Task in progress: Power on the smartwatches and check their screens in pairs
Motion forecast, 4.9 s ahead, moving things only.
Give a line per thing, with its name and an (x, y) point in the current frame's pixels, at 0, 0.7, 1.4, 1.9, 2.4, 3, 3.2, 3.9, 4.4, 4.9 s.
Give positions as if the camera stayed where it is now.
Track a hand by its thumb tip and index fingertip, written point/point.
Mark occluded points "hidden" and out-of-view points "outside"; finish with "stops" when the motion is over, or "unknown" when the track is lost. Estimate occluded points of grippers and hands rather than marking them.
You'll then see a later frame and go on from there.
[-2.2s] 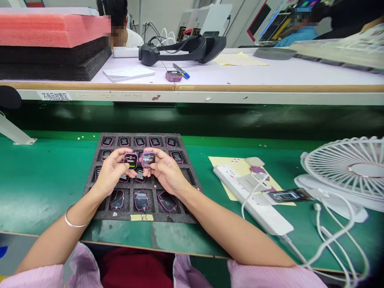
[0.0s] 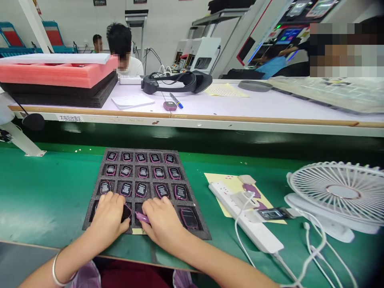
purple smartwatch: (125, 213) (128, 167) (129, 173) stops
purple smartwatch: (142, 217) (142, 172) (144, 173) stops
left hand: (123, 216)/(123, 209) (136, 171)/(134, 162) (136, 176)/(135, 164) (135, 178)/(136, 165) (135, 178)/(136, 165) (136, 178)/(136, 165) (136, 178)/(137, 165) (136, 178)/(137, 165) (136, 179)/(137, 165) (139, 175)/(134, 162)
right hand: (143, 215)/(146, 215) (144, 175)/(140, 167) (147, 178)/(141, 168) (148, 179)/(141, 168) (147, 179)/(140, 168) (147, 180)/(140, 169) (147, 180)/(140, 169) (148, 180)/(141, 168) (147, 180)/(140, 168) (148, 176)/(143, 166)

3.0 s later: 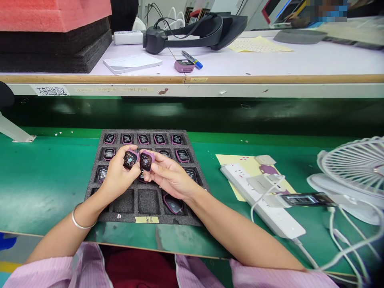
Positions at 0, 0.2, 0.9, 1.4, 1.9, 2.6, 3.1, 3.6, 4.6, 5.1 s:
purple smartwatch: (130, 159) (130, 159) (130, 160) (130, 159) (129, 156) (136, 157) (137, 159) stops
purple smartwatch: (146, 161) (145, 161) (146, 161) (146, 161) (147, 158) (154, 156) (153, 157) (153, 158) stops
right hand: (150, 166)/(141, 153) (150, 166)/(141, 152) (151, 166)/(142, 152) (150, 166)/(141, 152) (151, 161)/(144, 148) (154, 154)/(150, 146) (150, 161)/(148, 149) (150, 163)/(148, 150) (151, 158)/(151, 151) (150, 163)/(150, 152)

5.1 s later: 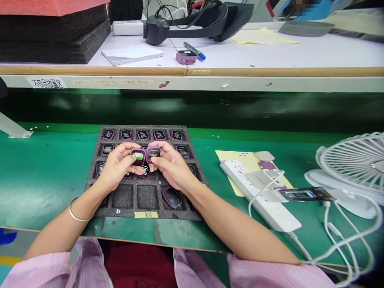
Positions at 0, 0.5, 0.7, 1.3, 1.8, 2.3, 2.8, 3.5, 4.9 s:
purple smartwatch: (138, 157) (137, 155) (137, 156) (130, 162) (118, 175) (139, 169) (140, 172) stops
purple smartwatch: (154, 154) (152, 155) (152, 154) (181, 255) (186, 199) (159, 168) (159, 169) (158, 172) (157, 173)
right hand: (149, 158)/(150, 147) (149, 157)/(149, 146) (150, 160)/(149, 147) outside/(169, 221) (201, 232)/(181, 166) (162, 173)/(155, 155) (159, 179)/(157, 158) (158, 182)/(154, 162) (159, 186)/(153, 163)

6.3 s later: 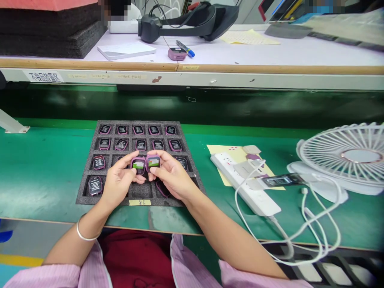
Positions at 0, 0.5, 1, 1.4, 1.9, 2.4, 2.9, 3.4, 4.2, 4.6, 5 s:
purple smartwatch: (139, 166) (137, 164) (135, 89) hidden (134, 30) (134, 169) (135, 173) (134, 172) (133, 175) (132, 176) (119, 183)
purple smartwatch: (154, 163) (151, 161) (165, 93) (182, 14) (175, 57) (151, 166) (151, 170) (149, 170) (148, 176) (150, 177) (143, 177)
left hand: (138, 169)/(139, 152) (135, 168)/(136, 150) (138, 105)/(133, 54) unknown
right hand: (148, 170)/(147, 155) (150, 165)/(147, 153) (185, 61)/(163, 65) (188, 27)/outside (178, 75)/outside (151, 173)/(145, 156) (149, 172)/(145, 161) (147, 179)/(144, 162) (146, 179)/(143, 169) (144, 180)/(144, 170) (141, 193)/(137, 165)

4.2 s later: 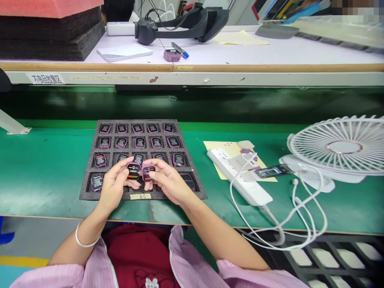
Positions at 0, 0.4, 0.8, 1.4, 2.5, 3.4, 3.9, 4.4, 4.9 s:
purple smartwatch: (134, 170) (133, 172) (121, 179) (117, 185) (117, 185) hidden hidden hidden hidden
purple smartwatch: (148, 172) (150, 172) (144, 173) hidden (142, 182) stops
purple smartwatch: hidden hidden hidden (165, 182) (135, 148) (137, 153) stops
purple smartwatch: (188, 181) (188, 181) (188, 181) (187, 181) (151, 147) (155, 156) stops
left hand: (130, 167)/(133, 158) (137, 171)/(136, 160) (123, 186)/(124, 164) (158, 186)/(154, 181) (144, 152)/(142, 143) (143, 156)/(142, 143) stops
right hand: (146, 173)/(144, 165) (145, 174)/(144, 166) (142, 186)/(138, 161) (175, 174)/(174, 173) (155, 150)/(147, 142) (161, 157)/(148, 147) stops

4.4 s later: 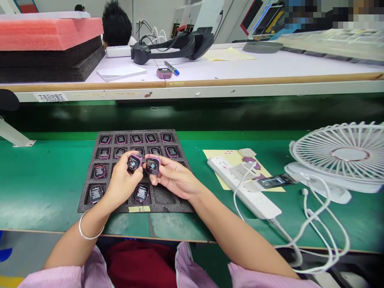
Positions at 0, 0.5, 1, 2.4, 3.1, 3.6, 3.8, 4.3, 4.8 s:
purple smartwatch: (134, 162) (134, 163) (134, 163) (138, 162) (141, 164) (141, 165) (141, 165) (144, 167) (144, 167)
left hand: (140, 167)/(138, 154) (141, 168)/(138, 154) (141, 168)/(138, 153) (139, 159)/(137, 150) (141, 166)/(140, 156) (143, 167)/(141, 157) (144, 166)/(140, 157) (142, 162)/(143, 158) (144, 168)/(143, 158)
right hand: (157, 167)/(146, 157) (157, 168)/(145, 157) (157, 168)/(144, 158) (156, 160)/(150, 154) (154, 168)/(151, 155) (154, 168)/(151, 156) (154, 169)/(151, 156) (157, 159)/(153, 157) (154, 166)/(153, 157)

